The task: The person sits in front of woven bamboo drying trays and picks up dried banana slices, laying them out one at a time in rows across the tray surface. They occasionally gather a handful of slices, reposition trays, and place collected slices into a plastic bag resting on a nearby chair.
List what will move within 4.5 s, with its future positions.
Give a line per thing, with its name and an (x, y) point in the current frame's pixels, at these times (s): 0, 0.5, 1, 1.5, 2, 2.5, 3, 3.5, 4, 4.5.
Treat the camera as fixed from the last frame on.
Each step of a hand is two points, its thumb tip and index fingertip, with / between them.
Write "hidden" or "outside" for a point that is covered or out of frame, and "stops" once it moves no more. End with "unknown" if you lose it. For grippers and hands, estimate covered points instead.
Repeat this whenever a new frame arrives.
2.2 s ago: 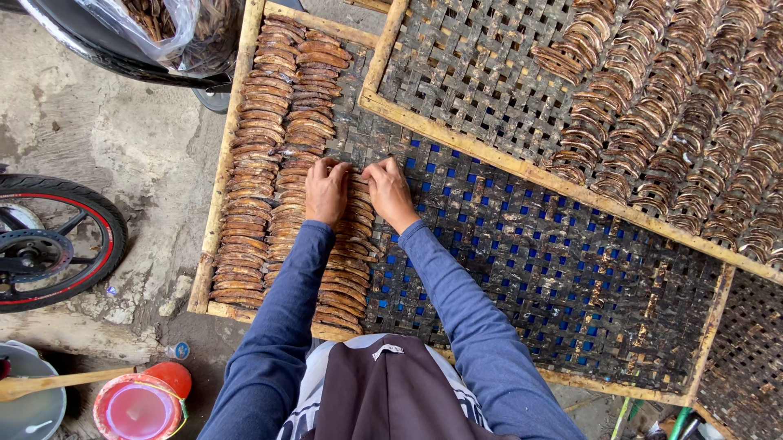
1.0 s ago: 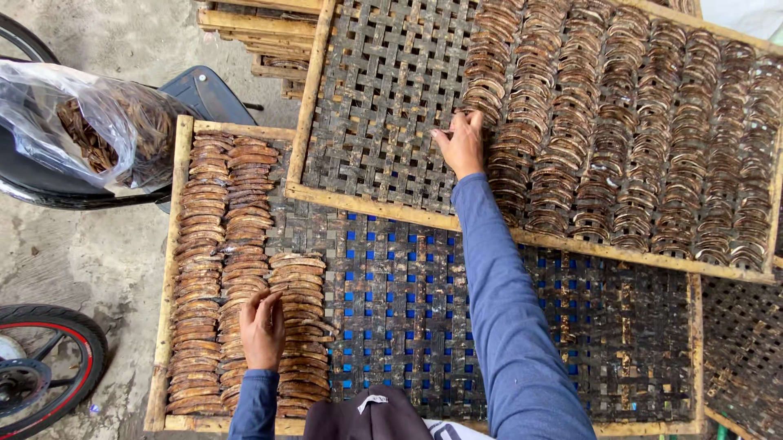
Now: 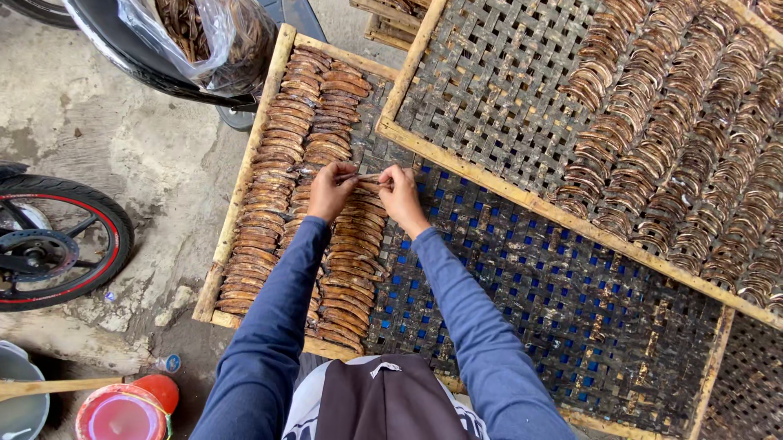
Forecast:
dried banana slice: hidden hidden hidden hidden hidden (565, 89) (558, 95) (559, 97) (471, 160) (383, 180)
curved dried banana slice: hidden hidden hidden hidden hidden hidden hidden hidden (476, 165) (389, 191)
left hand: (359, 175)/(355, 167) (359, 177)/(356, 167) (353, 187)/(347, 183) (329, 179)/(331, 168) (330, 197)/(331, 185) (280, 270)/(281, 260) (291, 275)/(293, 265) (308, 273)/(309, 261) (376, 212)/(395, 208) (368, 176)/(369, 165)
right hand: (381, 184)/(381, 174) (390, 187)/(385, 184) (389, 183)/(387, 178) (388, 188)/(382, 184) (453, 188)/(457, 185) (546, 100)/(561, 62) (547, 104)/(552, 84) (551, 108)/(545, 90) (487, 172)/(489, 167) (401, 185)/(396, 176)

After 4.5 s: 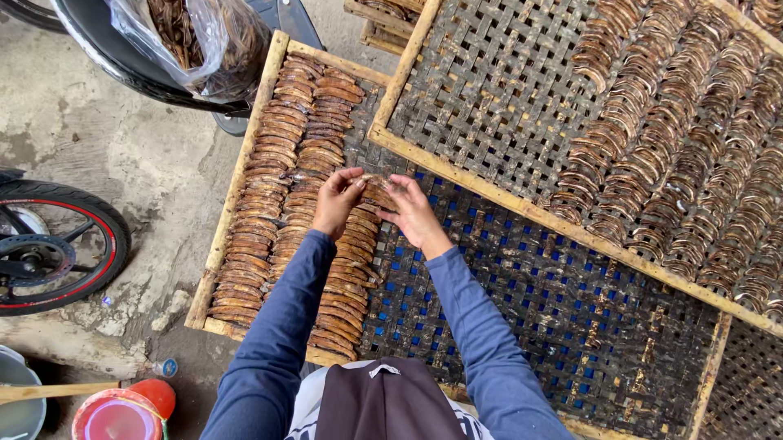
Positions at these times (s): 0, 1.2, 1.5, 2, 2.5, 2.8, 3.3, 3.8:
dried banana slice: (377, 186) (371, 166) (369, 166) (411, 194) (379, 189) (379, 187) (376, 181) (374, 177)
curved dried banana slice: (382, 197) hidden hidden hidden (462, 240) (454, 254) stops
left hand: (362, 181)/(363, 170) (359, 167)/(356, 160) (359, 165)/(357, 159) (383, 195)/(381, 183) (353, 186)/(356, 177) (357, 181)/(356, 176) (338, 171)/(339, 168) (349, 231)/(348, 223)
right hand: (395, 190)/(390, 181) (377, 174)/(385, 166) (382, 172)/(386, 167) (416, 207)/(417, 201) (439, 232)/(440, 222) (383, 200)/(386, 193) (381, 188)/(381, 181) (482, 266)/(485, 249)

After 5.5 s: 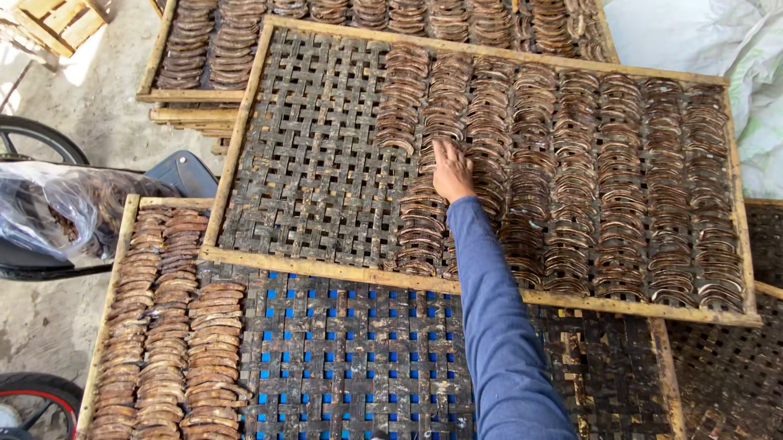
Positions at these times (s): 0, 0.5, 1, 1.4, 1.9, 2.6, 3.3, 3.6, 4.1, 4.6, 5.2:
large handful of dried banana slices: (445, 152) (442, 161) (392, 150) (395, 168) (436, 153) (477, 125) (463, 99) (458, 100) (482, 94) (536, 95) (488, 115)
right hand: (438, 163)/(435, 133) (445, 160)/(442, 156) (394, 150)/(392, 142) (400, 168)/(397, 155) (440, 157)/(440, 148) (471, 126)/(477, 122) (464, 110)/(462, 94) (461, 109)/(459, 94) (485, 101)/(488, 93) (528, 101)/(534, 87) (486, 121)/(490, 105)

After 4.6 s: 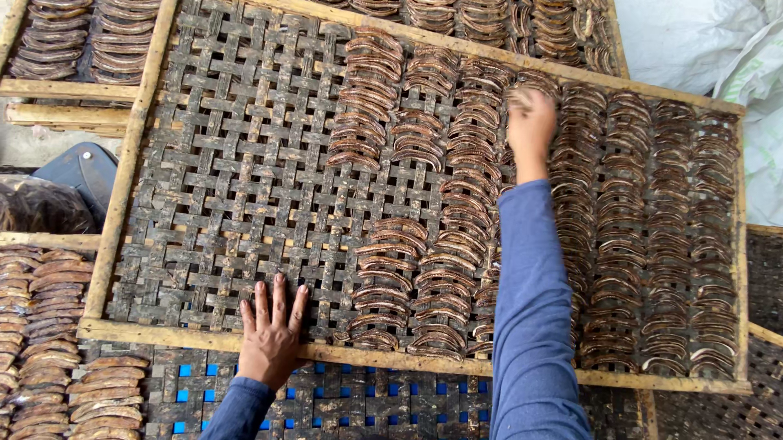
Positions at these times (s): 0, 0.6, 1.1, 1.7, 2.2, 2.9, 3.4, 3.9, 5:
large handful of dried banana slices: (521, 100) (467, 118) (459, 136) (503, 130) (459, 176) (443, 246) (457, 234) (544, 125) (511, 95)
left hand: (304, 356)/(299, 286) (298, 363)/(291, 284) (303, 359)/(295, 280) (308, 352)/(299, 277) (309, 352)/(297, 274) (314, 347)/(303, 267) (313, 344)/(303, 267) (298, 362)/(286, 280) (292, 377)/(284, 290)
right hand: (512, 107)/(519, 91) (464, 126)/(469, 107) (464, 149)/(463, 137) (487, 147)/(495, 122) (476, 182)/(468, 166) (453, 244)/(447, 230) (464, 239)/(466, 228) (540, 128)/(554, 110) (516, 102)/(523, 86)

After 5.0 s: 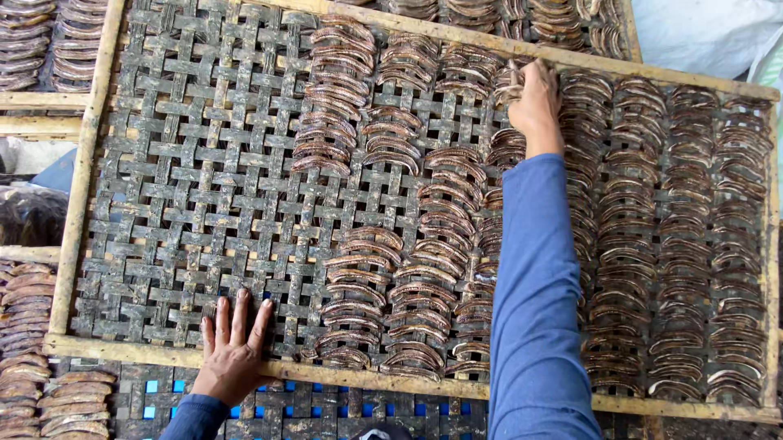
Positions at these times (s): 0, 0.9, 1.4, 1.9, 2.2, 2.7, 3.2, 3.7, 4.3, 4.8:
large handful of dried banana slices: (514, 83) (491, 62) (457, 68) (463, 73) (468, 70) (499, 62) (414, 60) (414, 61) (421, 88) (467, 349)
left hand: (280, 384)/(270, 295) (283, 383)/(273, 294) (286, 380)/(276, 294) (293, 380)/(281, 292) (295, 379)/(283, 293) (299, 376)/(288, 292) (293, 378)/(284, 293) (291, 384)/(279, 297) (287, 374)/(274, 290) (315, 345)/(286, 268)
right hand: (519, 91)/(526, 73) (488, 71)/(494, 56) (471, 89)/(470, 57) (469, 96)/(473, 59) (476, 97)/(475, 60) (485, 74)/(494, 53) (407, 87)/(435, 21) (402, 86)/(426, 44) (414, 101)/(425, 83) (460, 339)/(452, 332)

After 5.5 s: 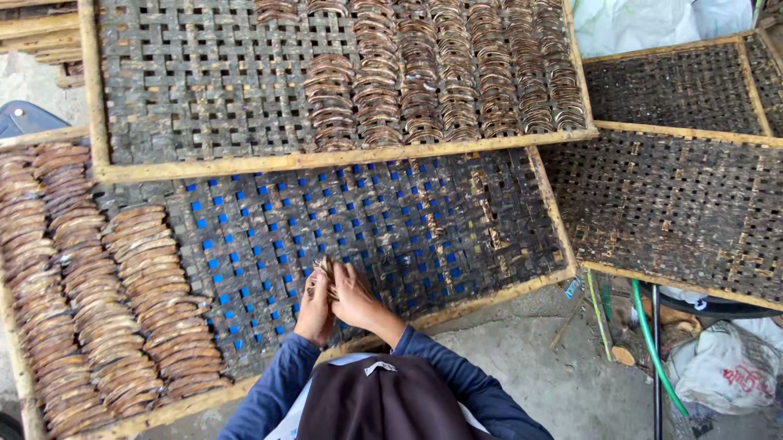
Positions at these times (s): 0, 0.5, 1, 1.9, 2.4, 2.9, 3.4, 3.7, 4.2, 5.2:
large handful of dried banana slices: (325, 274) (302, 297) (323, 314) (362, 294) (344, 298) (348, 304) (353, 294) (356, 289) (351, 298) (371, 288)
small handful of dried banana slices: hidden hidden hidden (436, 142) (441, 147) (358, 130) (352, 141) (351, 147) (388, 111) (427, 127)
left hand: (321, 272)/(332, 264) (282, 283)/(305, 273) (294, 303)/(313, 284) (341, 280)/(356, 265) (320, 286)/(335, 273) (320, 295)/(330, 277) (324, 286)/(335, 269) (328, 278)/(338, 263) (324, 288)/(334, 274) (344, 274)/(354, 261)
right hand: (329, 296)/(331, 261) (295, 324)/(299, 288) (435, 138)/(441, 103) (436, 153)/(438, 140) (446, 149)/(447, 135) (375, 138)/(364, 122) (352, 156)/(349, 134) (351, 158)/(349, 145) (383, 119)/(386, 112) (430, 131)/(424, 115)

